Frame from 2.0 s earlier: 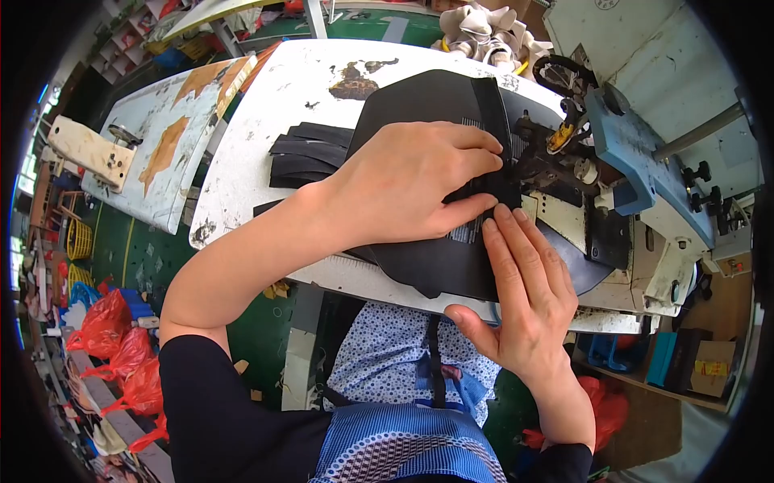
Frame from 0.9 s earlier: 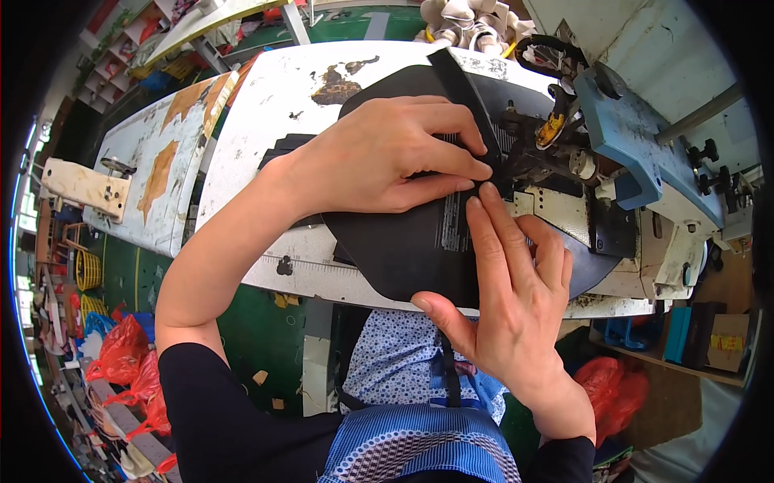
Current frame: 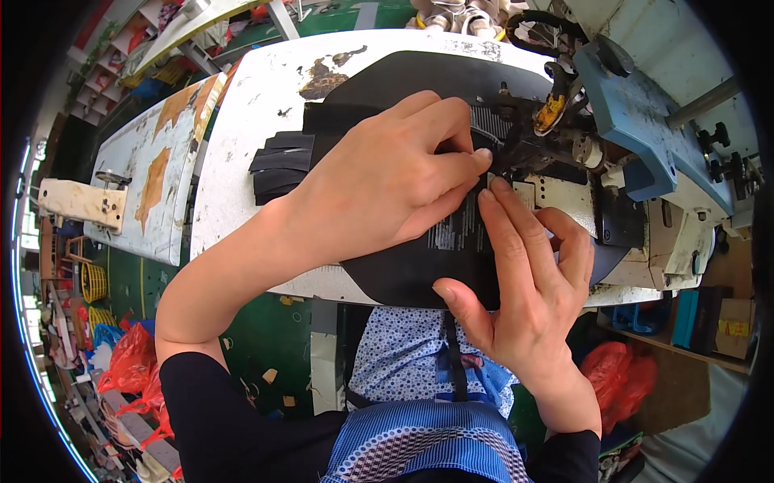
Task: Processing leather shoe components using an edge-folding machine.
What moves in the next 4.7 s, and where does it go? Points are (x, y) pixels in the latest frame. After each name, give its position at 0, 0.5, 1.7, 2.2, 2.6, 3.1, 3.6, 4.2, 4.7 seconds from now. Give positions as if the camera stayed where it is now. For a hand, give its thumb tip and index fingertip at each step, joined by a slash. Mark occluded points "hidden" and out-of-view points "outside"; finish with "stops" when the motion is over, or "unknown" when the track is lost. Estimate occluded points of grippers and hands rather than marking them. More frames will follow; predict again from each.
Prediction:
black leather strip: (360, 121) (391, 245) (508, 253) (509, 241) (506, 218) (502, 182) (487, 122) (472, 66) hidden
left hand: (457, 183)/(487, 160) (430, 173)/(449, 158) (480, 224)/(493, 195) (481, 215)/(487, 188) (483, 225)/(482, 191) (479, 215)/(481, 178) (472, 164)/(475, 132) (468, 69)/(475, 40) (417, 185)/(424, 173)
right hand: (435, 279)/(495, 199) (440, 292)/(476, 220) (514, 293)/(505, 267) (506, 294)/(506, 267) (492, 309)/(508, 269) (485, 278)/(502, 240) (472, 261)/(495, 207) (478, 258)/(496, 206) (473, 308)/(467, 296)

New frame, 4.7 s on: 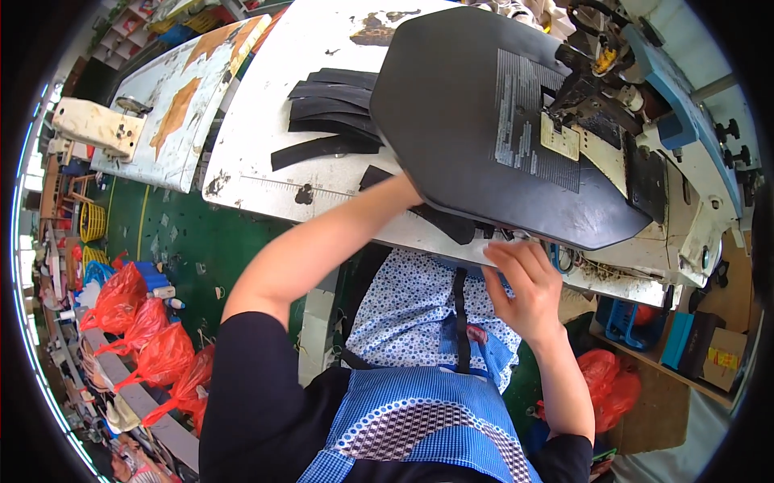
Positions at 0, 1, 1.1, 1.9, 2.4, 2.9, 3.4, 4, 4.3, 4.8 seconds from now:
black leather strip: (423, 210) (540, 194) (543, 194) (547, 213) (566, 204) (553, 209) (555, 187) (552, 149) (550, 128) (542, 95)
left hand: (457, 137)/(464, 129) (459, 317)/(478, 306) (468, 316)/(487, 301) (546, 200)/(549, 139) (545, 194)/(557, 143) (536, 192)/(545, 141) (525, 197)/(537, 136) (524, 185)/(536, 132) (521, 169)/(531, 128) (515, 144)/(526, 116)
right hand: (494, 269)/(492, 252) (564, 286)/(585, 275) (569, 283)/(587, 272) (542, 296)/(538, 275) (570, 286)/(584, 274) (551, 299)/(548, 281) (552, 277)/(552, 256) (517, 258)/(540, 215) (513, 244)/(540, 192) (498, 232)/(535, 170)

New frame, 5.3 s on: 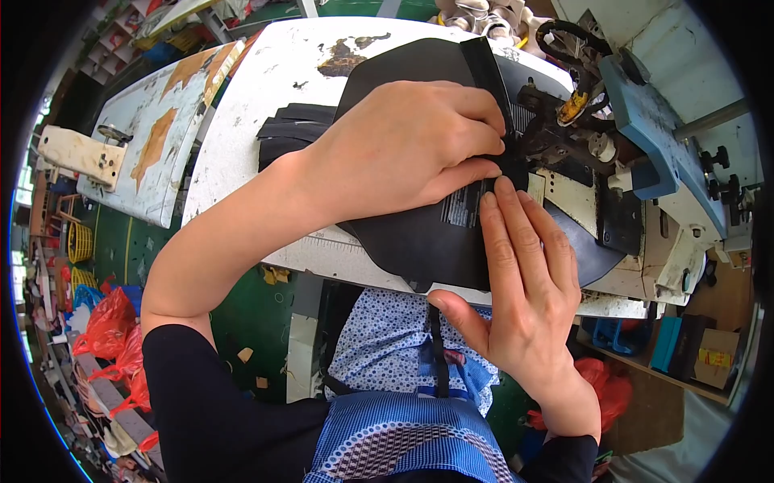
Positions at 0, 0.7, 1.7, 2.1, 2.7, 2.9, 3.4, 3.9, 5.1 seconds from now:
black leather strip: (504, 115) (494, 92) (420, 72) (370, 109) (468, 220) (476, 228) (513, 237) (512, 239) (514, 170)
left hand: (478, 167)/(491, 149) (477, 153)/(488, 140) (475, 159)/(497, 153) (478, 160)/(498, 150) (445, 178)/(462, 162) (446, 184)/(469, 165) (488, 197)/(506, 179) (491, 207)/(506, 189) (489, 203)/(497, 169)
right hand: (433, 289)/(492, 199) (412, 294)/(490, 190) (427, 276)/(503, 184) (440, 269)/(507, 197) (456, 294)/(454, 245) (489, 296)/(487, 255) (523, 295)/(527, 268) (516, 309)/(513, 284) (488, 284)/(514, 245)

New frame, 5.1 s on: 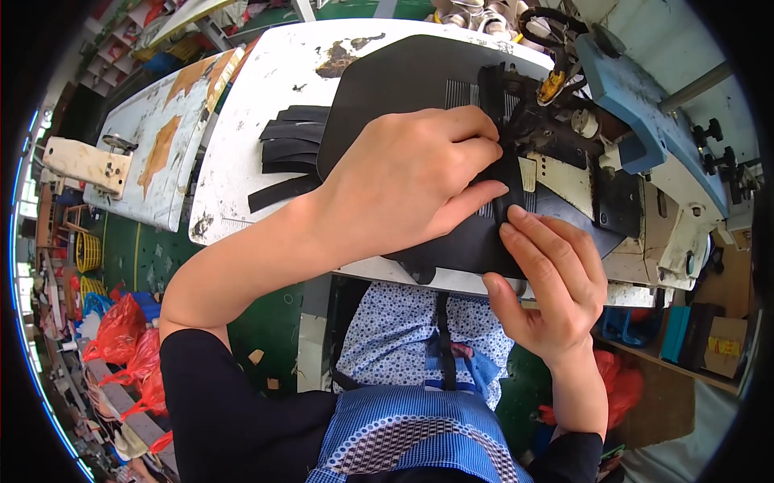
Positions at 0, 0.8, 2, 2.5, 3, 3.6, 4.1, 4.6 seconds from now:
black leather strip: (507, 157) (494, 79) hidden hidden hidden hidden hidden hidden
black leather strip: hidden hidden (370, 260) (370, 260) (342, 251) (335, 229) (460, 296) (519, 294)
left hand: (484, 191)/(490, 157) (480, 120)/(480, 95) (401, 193)/(403, 171) (364, 181)/(362, 163) (381, 286)/(389, 276) (412, 302)/(421, 273) (473, 267)/(476, 181) (493, 268)/(500, 171)
right hand: (487, 271)/(510, 231) (477, 237)/(501, 186) (477, 344)/(480, 335) (437, 286)/(431, 272) (431, 265)/(429, 259) (555, 295)/(567, 279) (549, 309)/(544, 284) (526, 306)/(526, 293)

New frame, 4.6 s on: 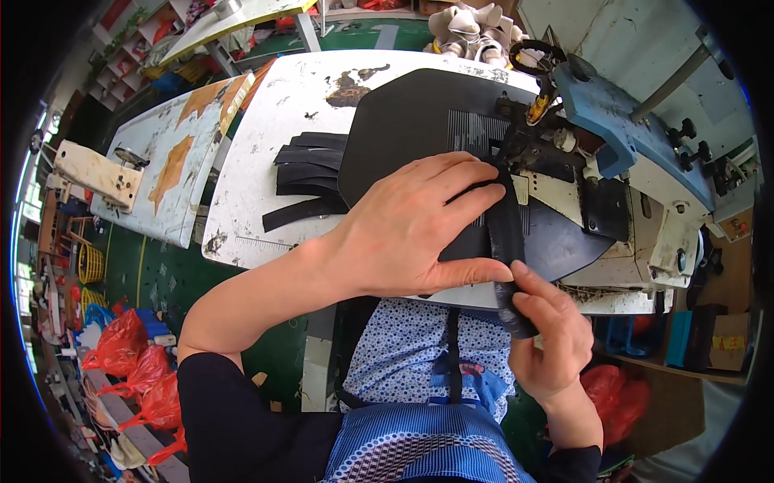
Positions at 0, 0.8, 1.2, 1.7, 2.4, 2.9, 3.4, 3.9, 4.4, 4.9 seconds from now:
black leather strip: (505, 235) (516, 227) (496, 240) (528, 237) (484, 239) (478, 236) (480, 214) (482, 186) (479, 153) (471, 119)
left hand: (494, 276)/(497, 189) (502, 265)/(490, 168) (501, 283)/(496, 186) (503, 265)/(495, 176) (487, 248)/(495, 194) (484, 237)/(490, 181) (478, 254)/(490, 184) (473, 235)/(485, 180) (472, 204)/(483, 181) (474, 183)/(484, 167)
right hand: (526, 310)/(525, 296) (541, 284)/(546, 270) (531, 309)/(532, 300) (540, 291)/(542, 282) (513, 329)/(512, 306) (523, 311)/(514, 291) (483, 303)/(504, 273) (482, 290)/(497, 253) (471, 273)/(489, 228) (445, 280)/(481, 216)

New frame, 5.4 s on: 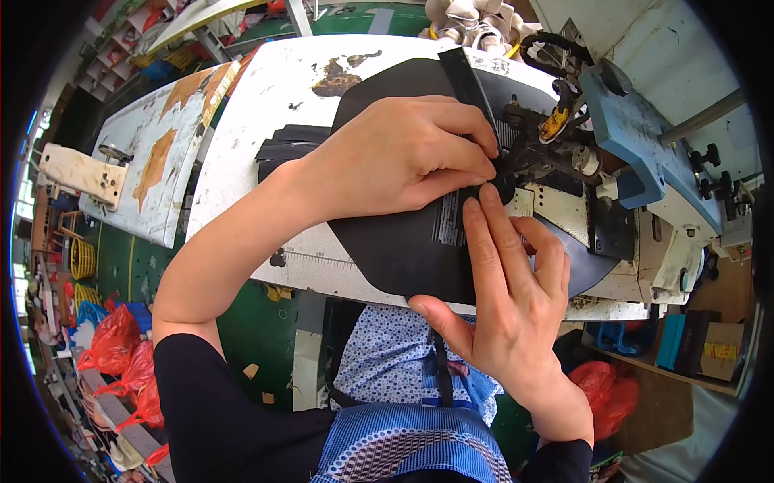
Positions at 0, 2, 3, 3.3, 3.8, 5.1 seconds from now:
black leather strip: (484, 111) (344, 175) (328, 283) (336, 287) (418, 341) (416, 328)
left hand: (460, 176)/(484, 174) (411, 161)/(411, 149) (288, 181)/(295, 221) (279, 188)/(299, 233) (431, 346)/(435, 341) (437, 332)/(441, 331)
right hand: (415, 296)/(480, 209) (459, 258)/(488, 210) (391, 345)/(352, 343) (376, 347)/(366, 361) (464, 355)/(454, 322) (458, 325)/(444, 318)

